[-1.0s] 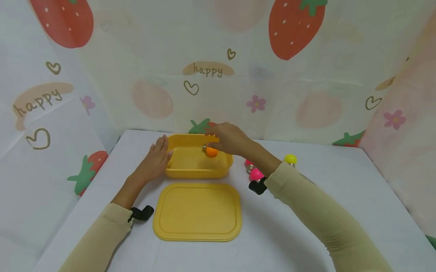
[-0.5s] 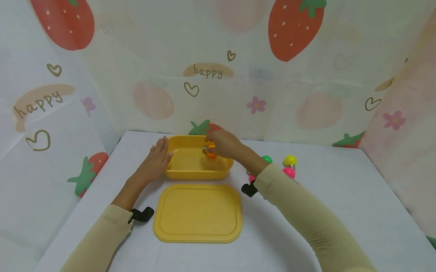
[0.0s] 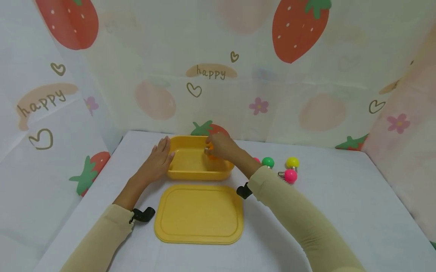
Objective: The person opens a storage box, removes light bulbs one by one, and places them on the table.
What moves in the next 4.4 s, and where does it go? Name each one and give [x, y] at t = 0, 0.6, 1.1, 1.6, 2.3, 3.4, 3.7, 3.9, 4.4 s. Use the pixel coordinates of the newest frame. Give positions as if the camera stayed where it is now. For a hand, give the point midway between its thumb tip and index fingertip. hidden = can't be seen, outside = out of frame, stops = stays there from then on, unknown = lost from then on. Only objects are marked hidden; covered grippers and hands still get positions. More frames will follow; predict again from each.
orange light bulb: [213, 154] [210, 152] [209, 152] [211, 152] [223, 153] [258, 158] [267, 160] [273, 162] [287, 165]
right hand: [205, 147] [207, 150] [206, 151] [207, 153] [217, 153] [250, 158] [260, 159] [265, 160] [280, 163]

